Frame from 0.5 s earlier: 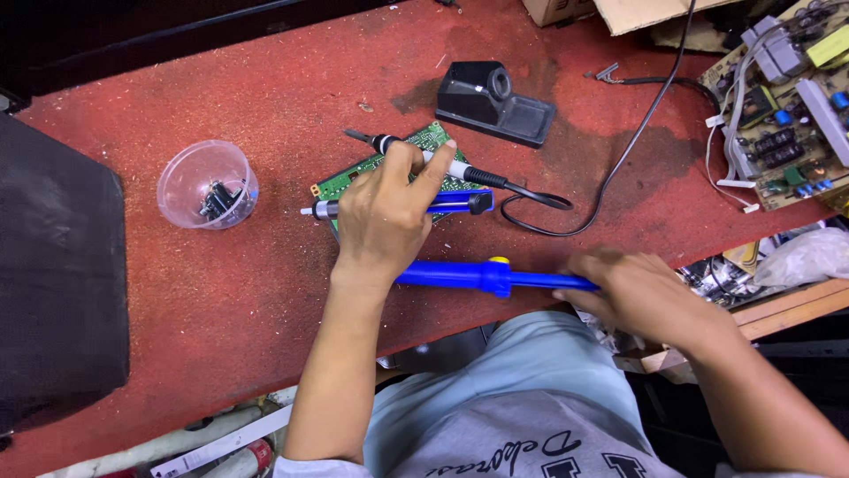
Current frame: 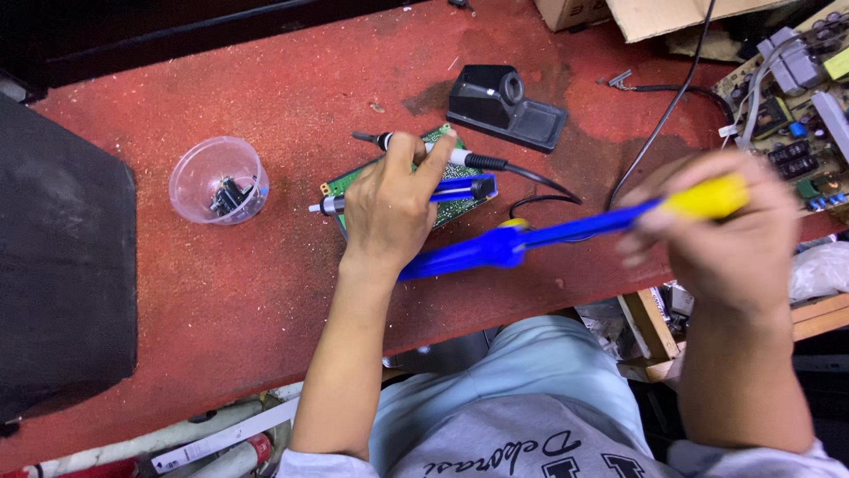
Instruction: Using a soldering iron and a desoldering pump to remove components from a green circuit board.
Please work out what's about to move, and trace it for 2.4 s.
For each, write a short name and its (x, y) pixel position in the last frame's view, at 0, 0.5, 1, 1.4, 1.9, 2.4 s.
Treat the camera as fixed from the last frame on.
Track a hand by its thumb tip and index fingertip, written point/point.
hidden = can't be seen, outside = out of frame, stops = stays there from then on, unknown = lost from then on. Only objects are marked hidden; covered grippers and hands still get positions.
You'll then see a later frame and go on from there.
large blue desoldering pump with yellow plunger: (544, 239) (547, 196) (501, 198) (493, 206) (569, 224) (576, 178)
soldering iron with white and black handle: (438, 153) (428, 143) (422, 140) (413, 137) stops
small blue desoldering pump with black knob: (422, 194) (409, 183) (404, 181) (404, 180) (404, 185) (407, 179)
left hand: (415, 179)/(448, 136) (409, 173)/(428, 125) (406, 173)/(423, 127) (405, 169)/(418, 121) (403, 166)/(422, 128) (415, 153)/(423, 116)
right hand: (642, 224)/(665, 200) (565, 160)/(684, 75) (451, 197)/(560, 133) (433, 229)/(540, 171) (494, 222)/(492, 208) (464, 215)/(478, 186)

